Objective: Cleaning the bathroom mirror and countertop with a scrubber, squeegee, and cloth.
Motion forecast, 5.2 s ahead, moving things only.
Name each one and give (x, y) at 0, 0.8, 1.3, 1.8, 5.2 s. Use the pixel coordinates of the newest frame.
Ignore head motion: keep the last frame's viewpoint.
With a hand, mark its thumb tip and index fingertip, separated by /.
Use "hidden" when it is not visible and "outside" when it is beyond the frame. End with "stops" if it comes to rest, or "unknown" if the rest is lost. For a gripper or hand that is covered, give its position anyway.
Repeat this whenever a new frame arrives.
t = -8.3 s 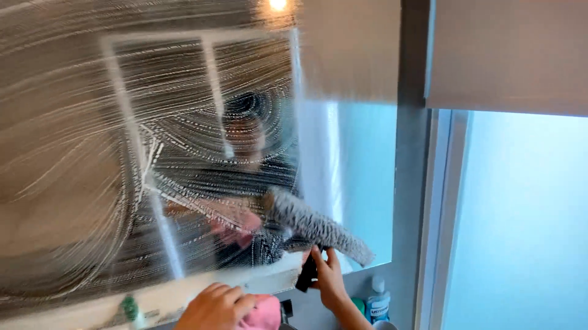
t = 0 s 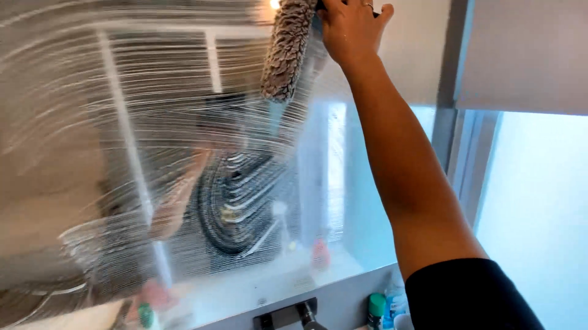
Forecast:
gray fluffy window scrubber: (290, 41) (346, 220) (358, 123) (252, 97) outside
right hand: (327, 10)/outside (351, 237)/(357, 229) (344, 126)/(323, 127) (239, 63)/(229, 70) outside

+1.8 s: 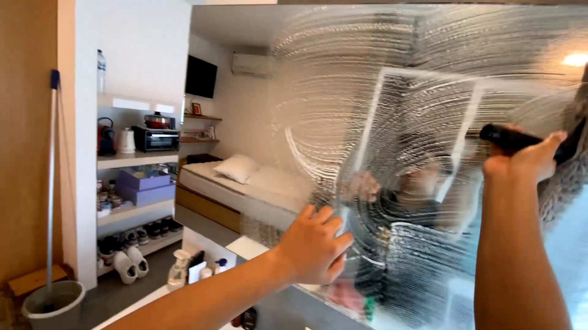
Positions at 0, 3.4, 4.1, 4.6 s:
gray fluffy window scrubber: (568, 174) outside stops
left hand: (339, 261)/(342, 243) outside outside/(436, 329) (323, 326)/(311, 326)
right hand: (567, 136)/(539, 137) outside outside outside

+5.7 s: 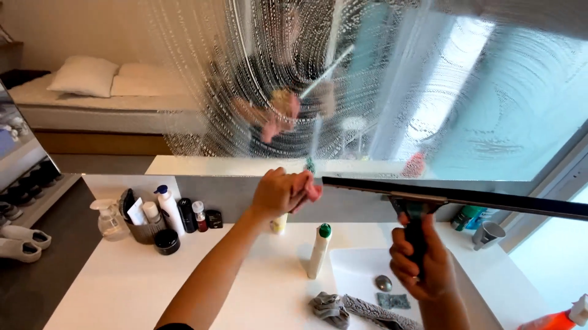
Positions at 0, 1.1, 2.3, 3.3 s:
metal squeegee with black handle: (420, 200) (390, 157) (237, 57) outside
pink cloth: (309, 190) (287, 177) (195, 174) (207, 164)
left hand: (311, 192)/(304, 185) (275, 153)/(284, 145) (192, 147)/(201, 149) (204, 159)/(214, 152)
right hand: (432, 216)/(402, 220) (396, 170)/(377, 171) (263, 70)/(260, 49) outside

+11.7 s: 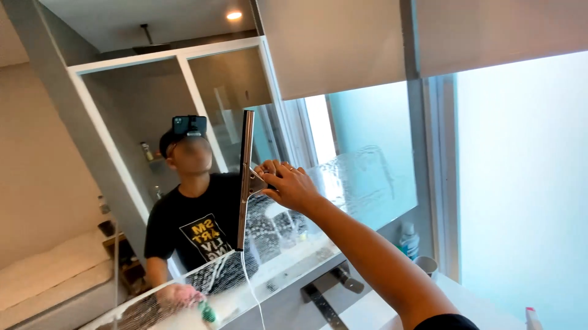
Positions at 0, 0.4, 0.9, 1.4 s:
metal squeegee with black handle: (249, 181) (332, 156) (386, 153) (412, 184)
left hand: (185, 329)/(195, 327) (220, 256)/(228, 256) (223, 231)/(232, 231) (232, 220)/(242, 215)
right hand: (264, 194)/(263, 176) (344, 167)/(347, 155) (395, 164)/(398, 156) (414, 194)/(411, 207)

